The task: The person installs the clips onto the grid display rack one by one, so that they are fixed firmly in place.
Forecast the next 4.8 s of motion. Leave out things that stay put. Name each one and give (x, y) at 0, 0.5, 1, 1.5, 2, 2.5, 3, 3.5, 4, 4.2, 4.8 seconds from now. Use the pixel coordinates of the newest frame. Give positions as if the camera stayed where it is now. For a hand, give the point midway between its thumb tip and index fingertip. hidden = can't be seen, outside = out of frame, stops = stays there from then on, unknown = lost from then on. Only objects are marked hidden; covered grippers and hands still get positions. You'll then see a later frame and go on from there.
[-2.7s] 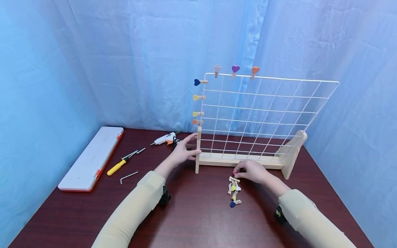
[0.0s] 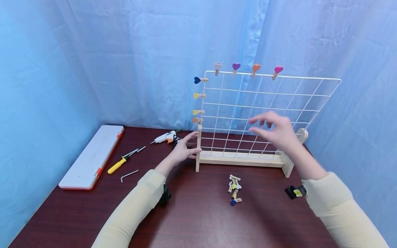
white heart clip: (235, 178) (235, 178) (234, 178) (237, 172) (251, 154) (295, 106) (305, 73) (295, 74) stops
right hand: (252, 127) (234, 169) (232, 175) (238, 171) (253, 154) (298, 103) (311, 64) (301, 65) (304, 66) (296, 80) (241, 158)

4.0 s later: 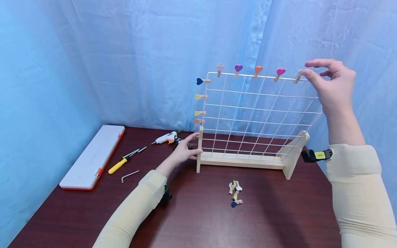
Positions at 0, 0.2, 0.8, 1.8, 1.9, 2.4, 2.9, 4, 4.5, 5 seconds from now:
white heart clip: (231, 188) (231, 188) (231, 188) (231, 188) (231, 188) (232, 176) (266, 135) (320, 76) stops
right hand: (306, 68) (298, 82) (243, 160) (232, 185) (232, 185) (233, 173) (267, 132) (322, 71) (327, 69) (273, 123)

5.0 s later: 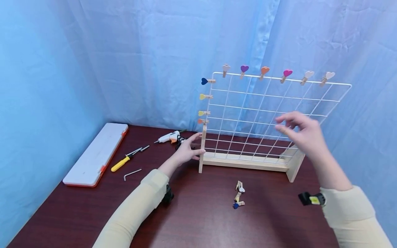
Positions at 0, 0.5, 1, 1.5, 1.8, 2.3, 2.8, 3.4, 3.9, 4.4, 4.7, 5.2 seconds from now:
yellow heart clip: (238, 186) (238, 186) (237, 185) (236, 182) (240, 174) (272, 139) (339, 88) (349, 77) (345, 80) stops
right hand: (279, 125) (245, 169) (238, 184) (237, 182) (240, 175) (271, 137) (339, 87) (354, 71) (347, 75) (364, 71) (331, 96) (258, 157)

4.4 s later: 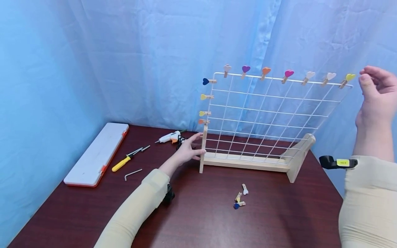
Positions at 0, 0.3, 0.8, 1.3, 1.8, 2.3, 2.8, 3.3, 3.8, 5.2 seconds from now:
white heart clip: (245, 189) (245, 189) (245, 189) (244, 189) (245, 189) (260, 173) (302, 138) (350, 108) (351, 99) (349, 100)
right hand: (365, 72) (332, 97) (259, 157) (247, 187) (246, 187) (261, 170) (308, 136) (360, 106) (361, 97) (246, 174)

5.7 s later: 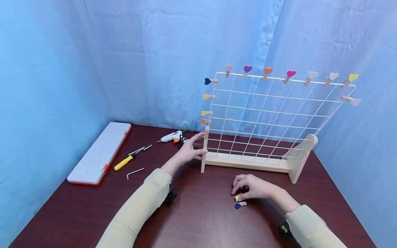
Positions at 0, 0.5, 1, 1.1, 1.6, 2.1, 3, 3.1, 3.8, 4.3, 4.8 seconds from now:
yellow heart clip: (238, 197) (237, 195) (266, 162) (275, 155) (335, 123) (345, 113) (340, 114) stops
right hand: (237, 196) (238, 194) (266, 161) (278, 154) (343, 124) (352, 114) (348, 115) (341, 117) (251, 160) (236, 197) (239, 204)

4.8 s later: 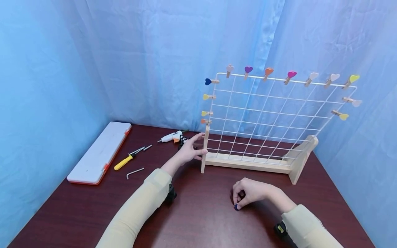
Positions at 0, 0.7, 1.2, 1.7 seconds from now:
navy heart clip: (238, 205) (259, 171) (313, 139) (336, 135)
right hand: (239, 204) (260, 170) (319, 139) (343, 137)

